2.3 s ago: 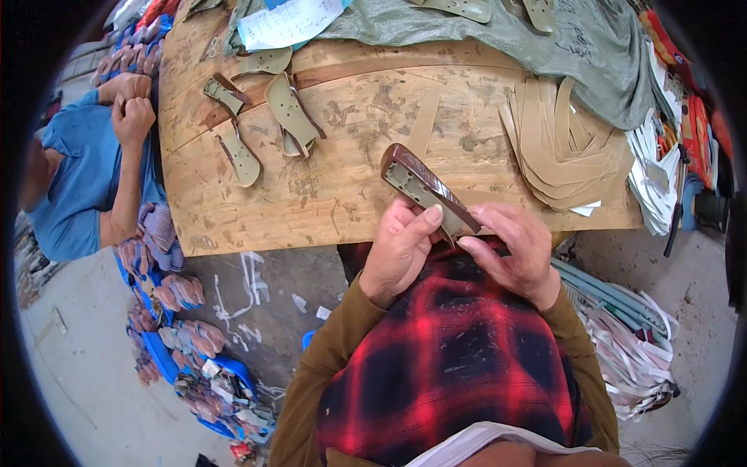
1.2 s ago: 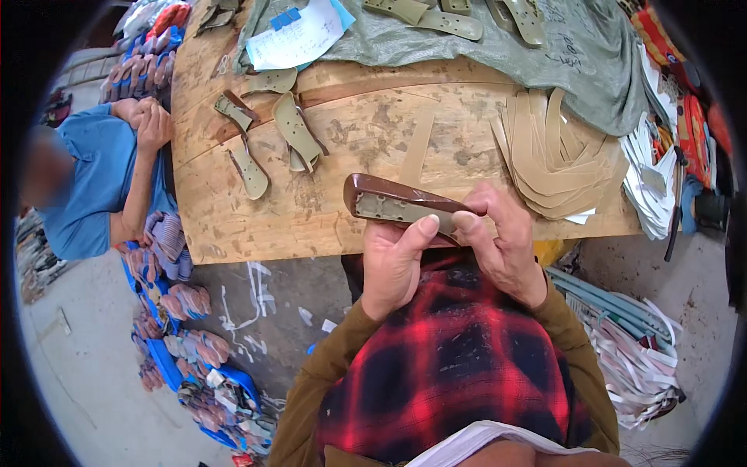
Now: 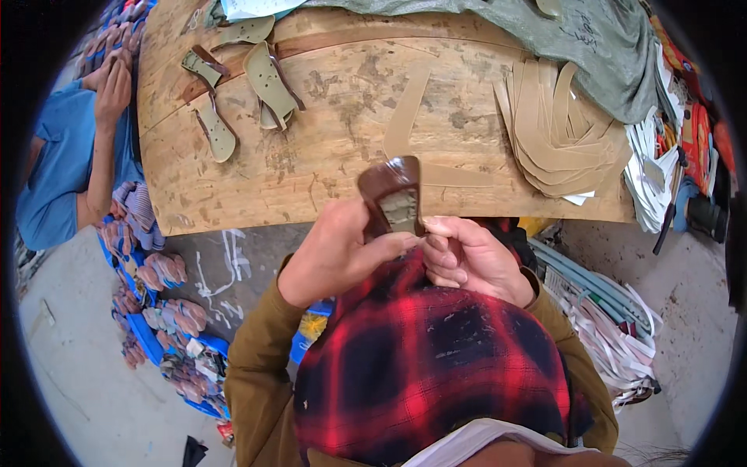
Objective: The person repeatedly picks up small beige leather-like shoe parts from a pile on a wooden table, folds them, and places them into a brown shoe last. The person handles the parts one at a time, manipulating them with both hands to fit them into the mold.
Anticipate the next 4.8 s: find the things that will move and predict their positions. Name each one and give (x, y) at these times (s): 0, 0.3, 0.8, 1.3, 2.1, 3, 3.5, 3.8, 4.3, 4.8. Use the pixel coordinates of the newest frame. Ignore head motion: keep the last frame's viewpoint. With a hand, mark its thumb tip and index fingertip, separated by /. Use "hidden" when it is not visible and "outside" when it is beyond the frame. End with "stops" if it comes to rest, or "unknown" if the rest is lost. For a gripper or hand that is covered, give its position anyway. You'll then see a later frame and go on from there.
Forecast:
olive shoe heel piece with glossy brown wrap: (394, 201) (379, 181) (383, 179) (379, 186) (386, 179) (377, 188) (383, 197) (391, 205) (419, 227) (425, 246)
left hand: (404, 237)/(399, 219) (404, 200)/(402, 185) (410, 201)/(403, 190) (408, 218)/(405, 203) (414, 207)/(404, 191) (410, 217)/(413, 201) (411, 218)/(409, 196) (413, 229)/(414, 203) (430, 267)/(437, 236) (434, 282)/(440, 260)
right hand: (436, 215)/(455, 247) (452, 201)/(454, 197) (434, 215)/(439, 206) (431, 215)/(429, 205) (432, 214)/(439, 210) (443, 207)/(433, 188) (442, 212)/(443, 191) (449, 224)/(443, 207) (443, 208)/(438, 193) (460, 193)/(458, 176)

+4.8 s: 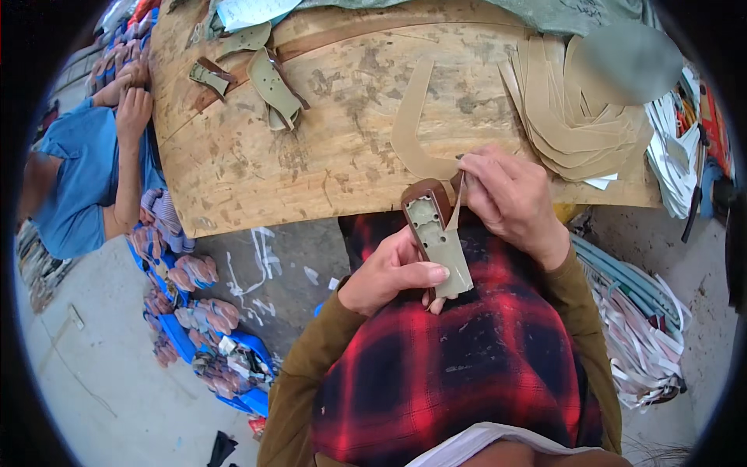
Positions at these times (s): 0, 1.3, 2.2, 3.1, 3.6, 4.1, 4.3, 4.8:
olive shoe heel piece with glossy brown wrap: (437, 237) (459, 250) (481, 204) (442, 127) (434, 126) (415, 124) (418, 129) (428, 143)
left hand: (446, 274)/(454, 252) (455, 262)/(450, 210) (400, 159)/(433, 172) (413, 112)/(437, 105) (411, 104)/(433, 105) (390, 101)/(406, 106) (400, 118)/(415, 120) (396, 121)/(424, 111)
right hand: (470, 180)/(466, 162) (464, 211)/(447, 208) (518, 175)/(529, 110) (489, 185)/(480, 171) (469, 182)/(461, 163) (449, 146)/(442, 181) (435, 174)/(436, 199) (423, 141)/(418, 122)

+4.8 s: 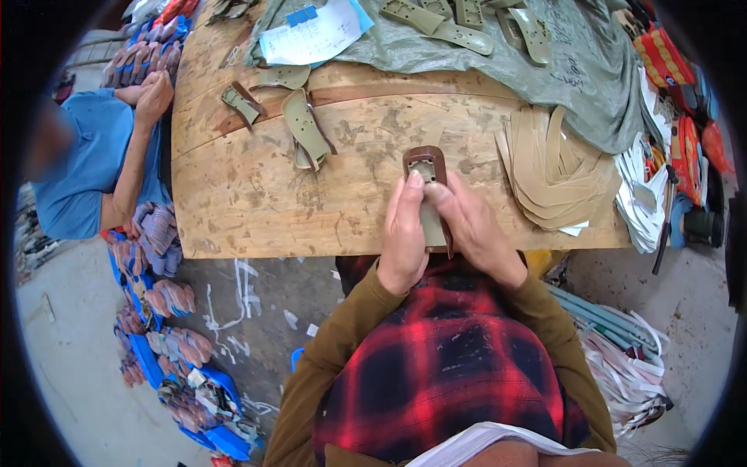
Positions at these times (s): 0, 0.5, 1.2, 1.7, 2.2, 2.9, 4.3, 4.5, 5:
olive shoe heel piece with glossy brown wrap: (428, 196) (407, 202) (396, 208) (242, 161) (278, 133) (278, 133) hidden hidden hidden
tan V-shaped leather strip: (409, 182) (409, 182) (409, 182) (409, 182) (430, 189) (370, 199) (420, 201) (421, 201) (425, 195)
olive perforated shoe heel piece: (532, 36) (532, 36) (532, 36) (532, 36) (532, 36) (529, 41) (476, 196) (478, 197) (471, 220)
left hand: (411, 175)/(433, 168) (380, 177)/(412, 198) (369, 193)/(406, 194) (223, 168)/(224, 158) (417, 215)/(412, 213) (389, 186)/(408, 167) (418, 188)/(454, 179) (419, 188)/(455, 178) (427, 188)/(448, 180)
right hand: (433, 193)/(427, 177) (449, 199)/(438, 166) (393, 262)/(391, 196) (431, 219)/(438, 201) (436, 220)/(445, 199) (525, 51)/(543, 41) (471, 211)/(469, 178) (474, 212)/(470, 177) (473, 227)/(482, 206)

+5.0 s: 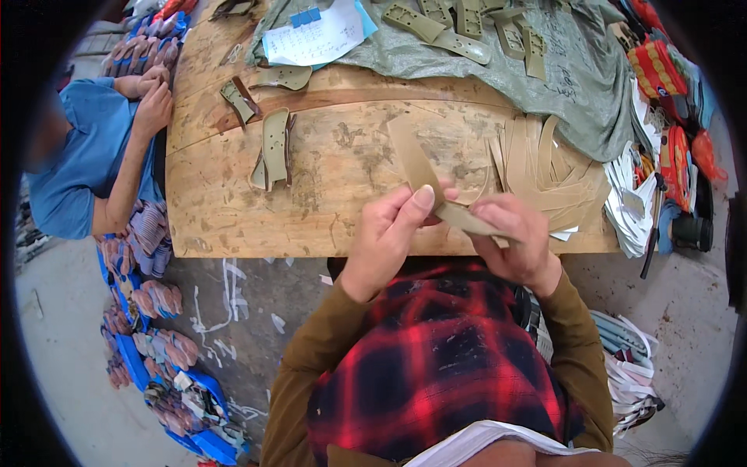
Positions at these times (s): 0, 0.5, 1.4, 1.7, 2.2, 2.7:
tan V-shaped leather strip: (430, 194) (472, 197) (475, 187) (458, 198) (453, 204) (457, 186)
olive perforated shoe heel piece: (469, 221) (463, 228) (466, 220) (452, 236) (459, 221) (422, 233)
left hand: (427, 189)/(446, 183) (427, 227)/(432, 210) (437, 217)/(446, 204) (439, 206)/(445, 208) (439, 227)/(444, 228) (413, 223)/(419, 203)
right hand: (469, 230)/(479, 208) (469, 235)/(472, 221) (451, 243)/(449, 208) (446, 250)/(442, 220) (456, 242)/(452, 212) (464, 222)/(468, 184)

